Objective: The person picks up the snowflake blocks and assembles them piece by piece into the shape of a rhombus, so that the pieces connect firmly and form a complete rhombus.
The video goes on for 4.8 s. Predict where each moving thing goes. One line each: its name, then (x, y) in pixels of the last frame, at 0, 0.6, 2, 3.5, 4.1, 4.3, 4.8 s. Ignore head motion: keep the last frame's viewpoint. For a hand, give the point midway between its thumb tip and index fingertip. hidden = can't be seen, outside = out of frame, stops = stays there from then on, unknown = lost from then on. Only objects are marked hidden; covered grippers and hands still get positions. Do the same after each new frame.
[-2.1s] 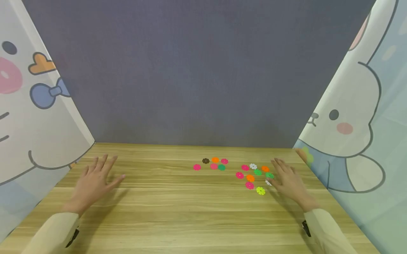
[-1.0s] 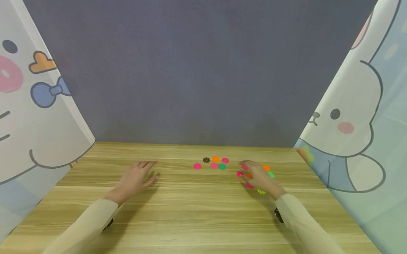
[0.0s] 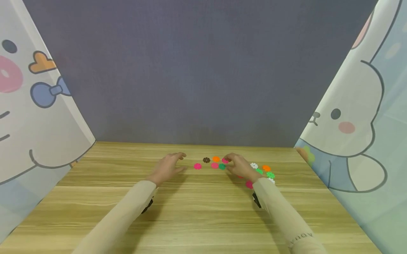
teal snowflake block: (223, 167) (223, 167) (222, 166) (212, 165) (206, 170) stops
left hand: (184, 164) (193, 165) (198, 168) (198, 170) (197, 174) stops
right hand: (225, 166) (221, 168) (221, 169) (212, 165) (206, 171) (206, 171) (203, 172)

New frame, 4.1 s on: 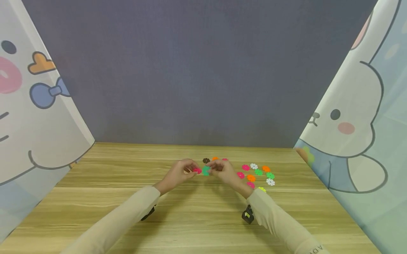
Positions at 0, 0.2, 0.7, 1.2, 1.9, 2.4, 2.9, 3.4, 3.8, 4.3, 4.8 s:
magenta snowflake block: (198, 171) (197, 171) (196, 172) (196, 173) (195, 175) (193, 177) stops
teal snowflake block: (206, 171) (205, 171) (204, 173) (203, 175) (202, 176) (200, 178) stops
left hand: (197, 175) (197, 175) (196, 177) (196, 179) (195, 180) (194, 182) stops
right hand: (206, 171) (205, 172) (203, 173) (202, 175) (202, 177) (201, 179) (204, 175) (212, 167) stops

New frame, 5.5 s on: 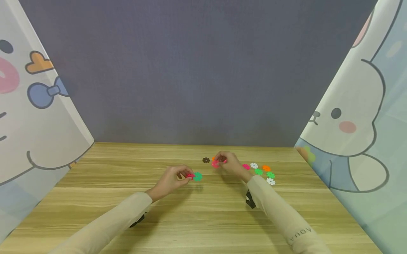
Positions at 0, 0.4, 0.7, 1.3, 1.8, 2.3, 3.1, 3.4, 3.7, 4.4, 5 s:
pink snowflake block: (216, 164) (213, 168) (208, 173) (205, 175) (205, 174) (204, 174) stops
right hand: (216, 165) (212, 170) (209, 175) (206, 177) (206, 177) (205, 176) (204, 176) (207, 172) (209, 166) (208, 162) (206, 163)

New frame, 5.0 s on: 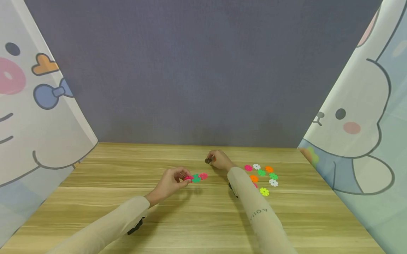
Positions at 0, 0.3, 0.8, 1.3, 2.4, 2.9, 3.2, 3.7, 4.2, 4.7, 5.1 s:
brown snowflake block: (208, 161) (208, 161) (208, 161) (210, 163) (210, 167) (209, 171) (208, 171) (208, 172) (207, 173) stops
left hand: (189, 183) (188, 183) (188, 183) (187, 182) (186, 181) (187, 181) (188, 181) (192, 178) (197, 181) stops
right hand: (208, 164) (207, 163) (207, 163) (210, 163) (211, 168) (209, 172) (209, 172) (208, 172) (208, 173) (205, 175) (204, 173)

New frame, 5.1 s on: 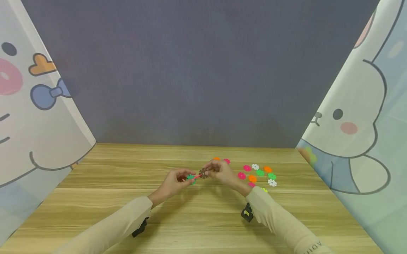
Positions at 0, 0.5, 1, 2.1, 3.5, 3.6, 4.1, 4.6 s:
brown snowflake block: (203, 174) (201, 173) (200, 173) (199, 172) (197, 168) stops
orange snowflake block: (217, 159) (217, 159) (217, 159) (217, 160) (214, 163) (214, 165) (209, 171) (206, 172)
right hand: (203, 173) (214, 167) (220, 160) (218, 162) (216, 165) (216, 167) (210, 175) (207, 176)

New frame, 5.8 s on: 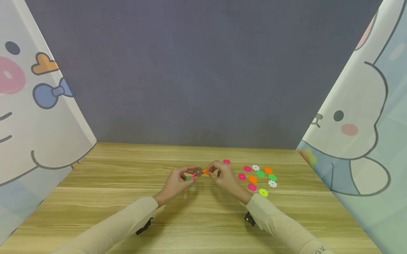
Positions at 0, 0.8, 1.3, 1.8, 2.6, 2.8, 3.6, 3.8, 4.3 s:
teal snowflake block: (189, 182) (187, 185) (187, 187) (187, 188) (186, 189) (186, 188) (185, 190) stops
brown snowflake block: (198, 171) (197, 175) (197, 175) (197, 177) (196, 177) (196, 176) (195, 178) stops
orange snowflake block: (205, 172) (204, 175) (204, 176) (204, 177) (203, 177) (203, 177) (202, 178) stops
right hand: (206, 175) (205, 179) (205, 179) (204, 180) (203, 181) (203, 180) (203, 181) stops

